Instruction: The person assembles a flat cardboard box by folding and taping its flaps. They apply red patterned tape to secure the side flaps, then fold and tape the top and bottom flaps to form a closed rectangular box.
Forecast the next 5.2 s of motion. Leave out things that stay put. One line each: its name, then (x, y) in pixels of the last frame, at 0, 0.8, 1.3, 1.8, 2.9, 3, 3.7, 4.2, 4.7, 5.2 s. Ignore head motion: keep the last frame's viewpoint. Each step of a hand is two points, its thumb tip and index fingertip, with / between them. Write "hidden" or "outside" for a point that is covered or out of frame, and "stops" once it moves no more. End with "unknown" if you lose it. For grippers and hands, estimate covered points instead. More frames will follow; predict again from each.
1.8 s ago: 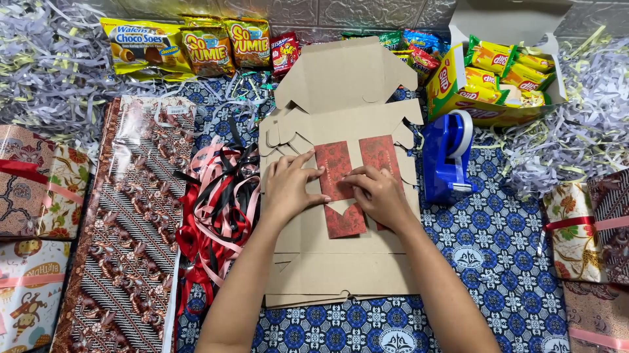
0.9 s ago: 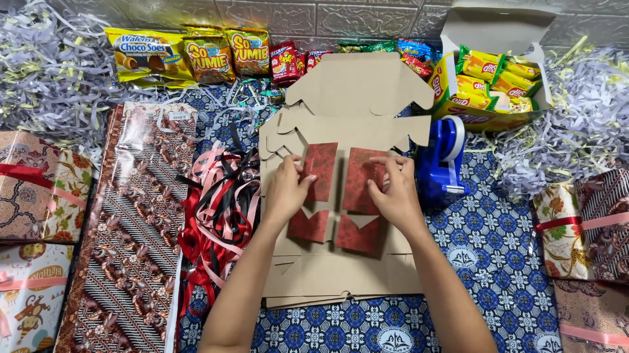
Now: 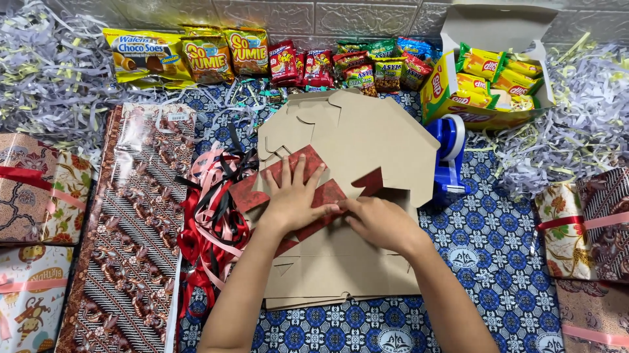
left hand: (338, 207)/(320, 167) (334, 212)/(327, 166) (356, 196)/(349, 169) (356, 197)/(362, 182) (352, 196)/(360, 184) (352, 195)/(360, 184) (353, 196)/(359, 185) (353, 196)/(359, 185) (351, 197)/(357, 186) (356, 202)/(358, 185)
right hand: (348, 220)/(345, 211) (367, 179)/(362, 172) (365, 180)/(360, 172) (358, 196)/(357, 169) (360, 189)/(363, 171) (360, 189)/(361, 169) (372, 185)/(366, 176) (361, 196)/(362, 167) (356, 199)/(363, 169) (361, 191)/(363, 169)

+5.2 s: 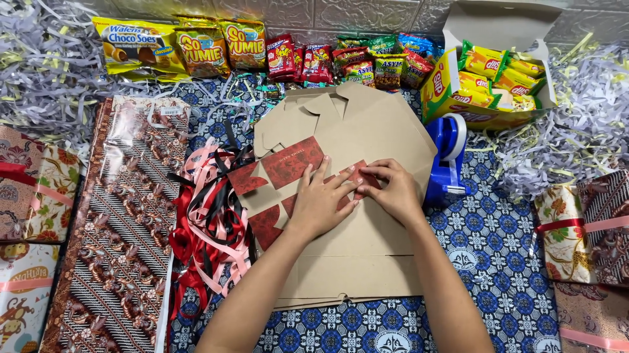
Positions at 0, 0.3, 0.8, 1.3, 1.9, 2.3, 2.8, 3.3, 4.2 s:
left hand: (354, 203)/(357, 185) (354, 203)/(357, 185) (355, 203)/(357, 184) (352, 199)/(350, 190) (349, 195)/(342, 165) (348, 196)/(340, 164) (350, 196)/(335, 162) (349, 196)/(336, 162) (346, 197)/(330, 160)
right hand: (359, 191)/(362, 169) (360, 187)/(363, 170) (369, 176)/(366, 170) (365, 179)/(359, 177) (353, 156)/(339, 138) (349, 149)/(344, 118) (343, 149)/(339, 138) (344, 151)/(336, 140) (336, 151)/(324, 142)

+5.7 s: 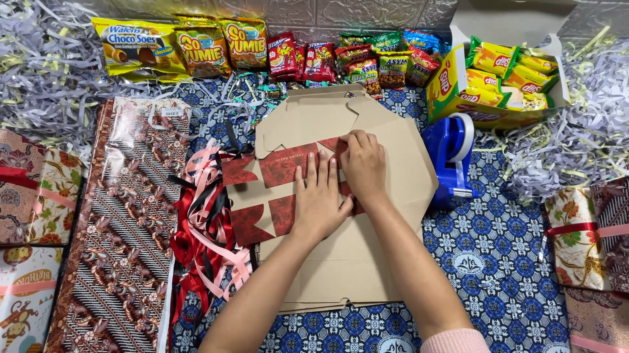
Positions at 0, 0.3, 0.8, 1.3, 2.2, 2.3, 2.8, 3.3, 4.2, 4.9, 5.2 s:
cardboard box blank with red patterned flaps: (334, 173) (335, 172) (334, 173) (335, 173) (339, 189) (346, 194) (365, 203) (345, 160) (340, 162) (340, 162) (343, 155)
left hand: (350, 199)/(332, 161) (350, 199)/(333, 162) (349, 201)/(334, 162) (352, 200)/(334, 162) (350, 190)/(343, 168) (350, 189)/(345, 172) (362, 196)/(368, 176) (283, 153)/(292, 146) (327, 189)/(322, 162) (345, 280)/(369, 218) (344, 239)/(359, 233)
right hand: (350, 152)/(344, 143) (348, 153)/(337, 143) (338, 152)/(330, 147) (337, 156)/(326, 148) (345, 150)/(346, 142) (351, 154)/(351, 146) (390, 147)/(382, 142) (404, 149)/(389, 130) (347, 175)/(337, 174) (368, 164)/(375, 138) (386, 157)/(378, 142)

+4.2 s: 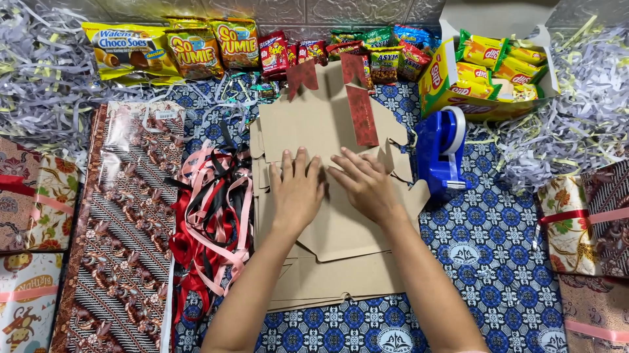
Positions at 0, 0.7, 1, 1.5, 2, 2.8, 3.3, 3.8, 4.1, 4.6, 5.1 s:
cardboard box blank with red patterned flaps: (334, 159) (334, 159) (337, 152) (339, 128) (337, 122) stops
left hand: (322, 186)/(316, 159) (342, 275)/(364, 213) (340, 235)/(354, 228) (322, 166)/(331, 164) (326, 173)/(323, 148) (322, 175)/(327, 163) (313, 173)/(320, 159) (313, 173)/(323, 166) (313, 172)/(319, 167) (328, 173)/(320, 171) (329, 174)/(320, 173)
right hand: (341, 171)/(331, 171) (362, 160)/(368, 134) (379, 153)/(370, 138) (423, 153)/(407, 156) (348, 173)/(335, 151) (334, 171)/(336, 168) (332, 175)/(332, 172) (331, 177)/(331, 173) (328, 178)/(333, 174) (332, 175)/(335, 174) (333, 173)/(332, 168)

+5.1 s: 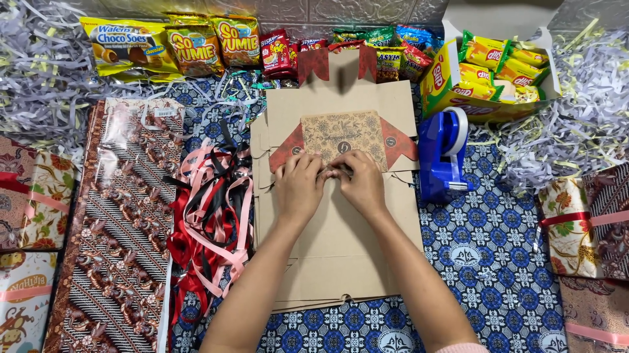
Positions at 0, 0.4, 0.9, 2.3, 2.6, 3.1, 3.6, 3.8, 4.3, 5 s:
left hand: (329, 175)/(320, 173) (328, 176)/(325, 174) (330, 175)/(325, 175) (328, 174)/(322, 173) (327, 174)/(322, 172) (327, 173)/(323, 151) (317, 177)/(316, 147) (311, 176)/(311, 145) (308, 177)/(311, 146) (312, 177)/(314, 150)
right hand: (333, 173)/(333, 168) (335, 170)/(333, 163) (341, 171)/(345, 156) (362, 162)/(364, 160) (361, 161)/(368, 156) (349, 162)/(335, 141) (321, 146)/(310, 123) (320, 146)/(311, 124) (318, 143)/(320, 122) (334, 134)/(338, 117)

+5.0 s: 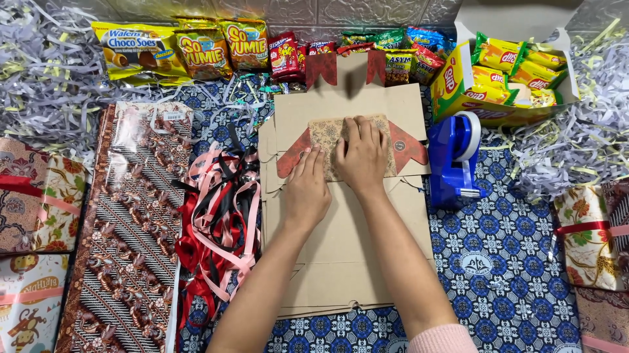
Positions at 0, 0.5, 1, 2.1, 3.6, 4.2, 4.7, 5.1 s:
left hand: (320, 182)/(322, 154) (319, 183)/(323, 154) (320, 182)/(322, 154) (319, 181)/(319, 156) (321, 183)/(322, 154) (323, 179)/(324, 156) (326, 175)/(324, 157) (338, 176)/(324, 156)
right hand: (343, 139)/(347, 122) (348, 137)/(356, 122) (366, 134)/(365, 122) (323, 144)/(316, 130) (358, 138)/(364, 117) (350, 162)/(360, 137) (332, 173)/(361, 141) (338, 174)/(361, 143)

